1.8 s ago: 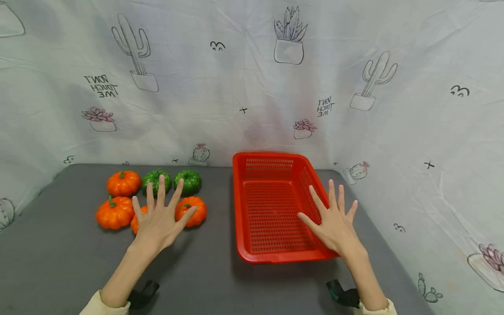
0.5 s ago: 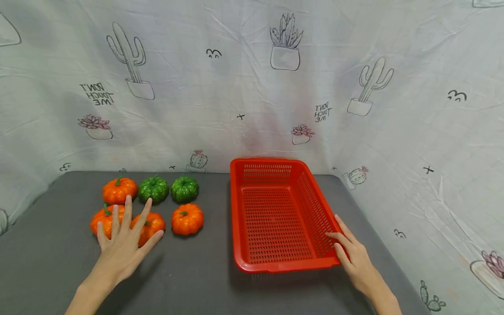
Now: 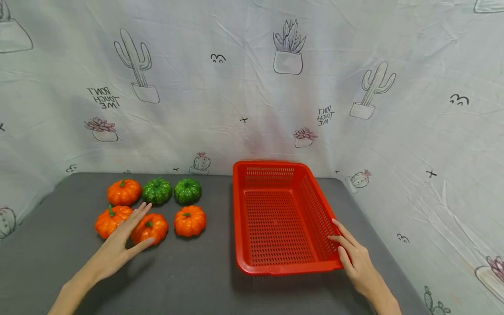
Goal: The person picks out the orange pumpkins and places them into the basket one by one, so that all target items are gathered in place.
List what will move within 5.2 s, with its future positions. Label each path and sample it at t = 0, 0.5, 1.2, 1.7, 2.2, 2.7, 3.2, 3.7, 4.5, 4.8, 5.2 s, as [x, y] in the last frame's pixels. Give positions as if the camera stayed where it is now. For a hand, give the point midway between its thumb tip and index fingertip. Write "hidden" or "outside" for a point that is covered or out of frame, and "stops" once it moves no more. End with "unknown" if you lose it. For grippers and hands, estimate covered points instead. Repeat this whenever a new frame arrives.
small orange pumpkin: [150, 229] [150, 229] [152, 235] [152, 235] [154, 238] [156, 243] [158, 243] [157, 237] [197, 199] [218, 191] [249, 175]
left hand: [147, 222] [141, 223] [137, 227] [148, 220] [151, 231] [162, 239] [163, 244] [165, 230] [205, 193] [226, 186] [258, 171]

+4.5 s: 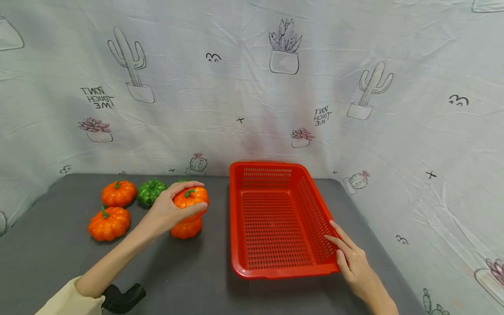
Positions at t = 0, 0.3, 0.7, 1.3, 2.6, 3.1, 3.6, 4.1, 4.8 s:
small orange pumpkin: [191, 201] [213, 193] [244, 176] [286, 162] [292, 185] [288, 196] stops
left hand: [200, 195] [222, 187] [253, 172] [295, 158] [299, 186] [295, 196] [293, 193] [285, 189] [286, 187]

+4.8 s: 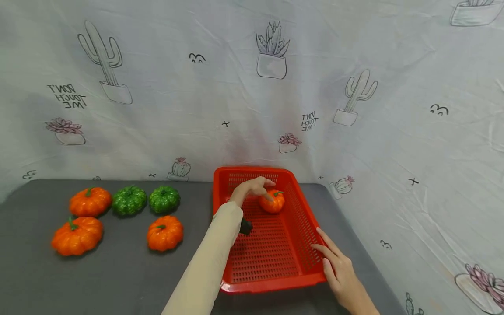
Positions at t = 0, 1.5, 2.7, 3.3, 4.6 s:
small orange pumpkin: [165, 234] [165, 234] [165, 248] [167, 248] [173, 247]
left hand: [273, 193] [163, 220] [158, 245] [169, 246] [178, 246]

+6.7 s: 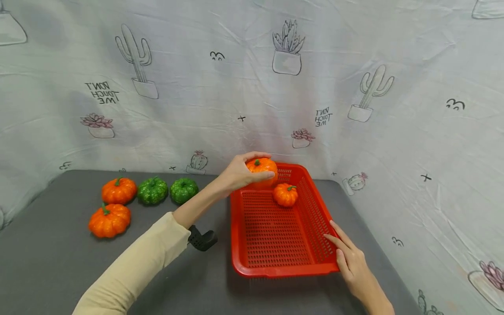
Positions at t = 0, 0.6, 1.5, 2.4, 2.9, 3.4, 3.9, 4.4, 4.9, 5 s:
small orange pumpkin: [261, 172] [302, 175] [300, 221] [297, 228] [295, 230] stops
left hand: [270, 166] [314, 172] [311, 223] [303, 229] [299, 231] stops

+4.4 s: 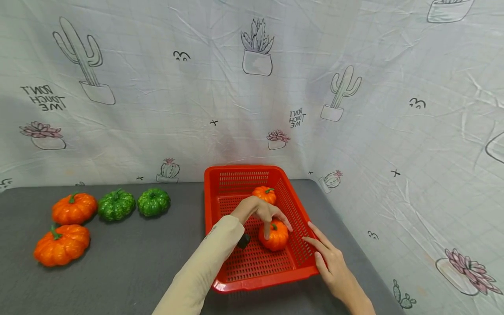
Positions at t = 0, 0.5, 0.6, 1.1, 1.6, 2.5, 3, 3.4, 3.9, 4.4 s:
left hand: [278, 237] [278, 241] [277, 239] [274, 232] [273, 232] [250, 204] [175, 212] [108, 222] [60, 214] [68, 215]

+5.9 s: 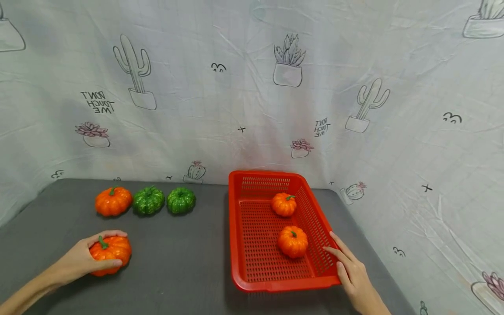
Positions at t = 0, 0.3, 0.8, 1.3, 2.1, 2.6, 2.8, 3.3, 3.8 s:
orange pumpkin with long stem: [110, 254] [121, 242] [165, 215] [217, 195] [257, 189] [259, 186] [259, 187] [256, 197] [254, 201]
left hand: [117, 248] [128, 234] [170, 207] [222, 186] [262, 190] [260, 185] [261, 189] [256, 199] [254, 204]

